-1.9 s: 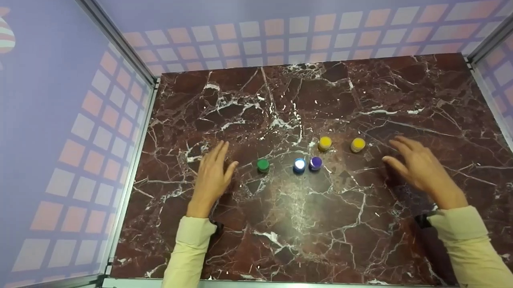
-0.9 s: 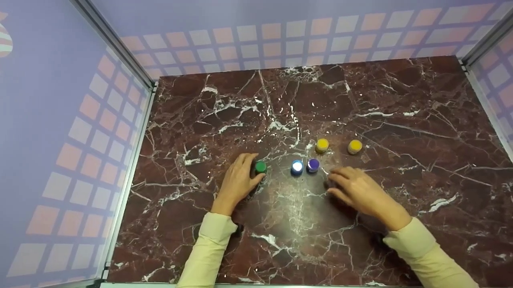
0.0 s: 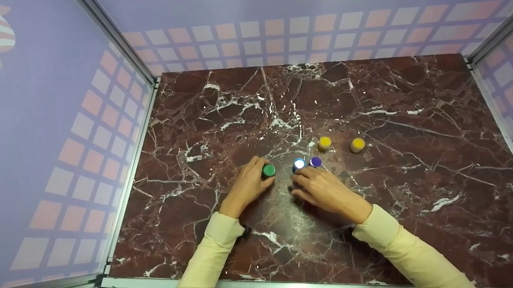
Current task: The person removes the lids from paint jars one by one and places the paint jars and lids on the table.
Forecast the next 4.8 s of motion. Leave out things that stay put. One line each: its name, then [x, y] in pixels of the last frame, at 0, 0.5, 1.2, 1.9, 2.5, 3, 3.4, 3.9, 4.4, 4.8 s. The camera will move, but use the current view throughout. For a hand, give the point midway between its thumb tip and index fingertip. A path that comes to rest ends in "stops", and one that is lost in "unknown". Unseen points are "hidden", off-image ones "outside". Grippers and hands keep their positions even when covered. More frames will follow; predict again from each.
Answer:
green paint jar: [268, 174] [283, 176] [296, 172] [301, 166] stops
green jar lid: [269, 170] [286, 173] [301, 170] [308, 162] [307, 165] [309, 164] [309, 164] [305, 170] [308, 165] [308, 166]
left hand: [270, 169] [287, 172] [297, 169] [304, 164] [306, 163] [306, 164] [305, 165] stops
right hand: [289, 182] [289, 174] [296, 170] [301, 162] [301, 163] [299, 160] [300, 162] [300, 165] [301, 160] [300, 166]

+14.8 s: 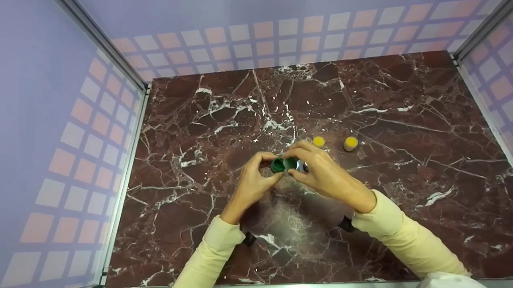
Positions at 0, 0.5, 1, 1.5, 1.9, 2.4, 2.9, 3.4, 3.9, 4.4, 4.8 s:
green paint jar: [277, 166] [269, 163] [256, 162] [249, 160] [243, 160] [234, 162] stops
green jar lid: [291, 163] [288, 159] [282, 163] [276, 167] [263, 170] [255, 166] [254, 164] stops
left hand: [277, 163] [269, 161] [256, 159] [249, 157] [242, 157] [234, 159] stops
right hand: [283, 161] [283, 157] [277, 161] [271, 164] [258, 164] [251, 158] [251, 156] [249, 156] [249, 158] [251, 158] [255, 156]

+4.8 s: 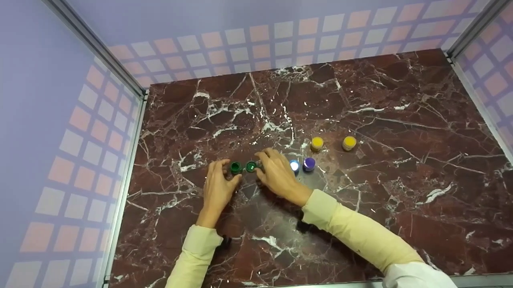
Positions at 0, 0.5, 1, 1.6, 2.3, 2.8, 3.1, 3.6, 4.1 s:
blue paint jar with lid: [294, 166] hidden hidden hidden hidden [288, 157] [284, 157] stops
left hand: [233, 165] [244, 165] [263, 169] [269, 170] [271, 169] [276, 160] [281, 158] stops
right hand: [254, 158] [274, 158] [283, 162] [286, 161] [287, 161] [286, 152] [282, 154] stops

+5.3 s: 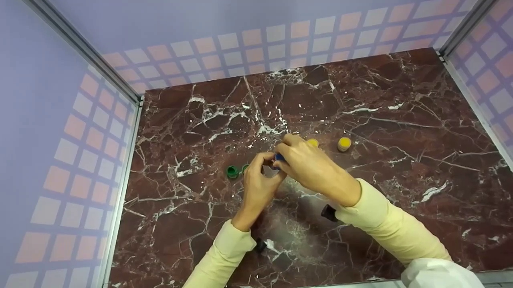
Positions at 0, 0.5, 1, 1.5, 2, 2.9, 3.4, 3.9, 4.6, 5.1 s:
blue paint jar with lid: [278, 159] [278, 165] [279, 162] [280, 157] [279, 162] [279, 162] [276, 164] [276, 169] [276, 168] [277, 162]
right hand: [274, 157] [273, 162] [274, 147] [273, 152] [273, 160] [269, 157] [272, 162] [270, 167] [265, 167] [270, 157]

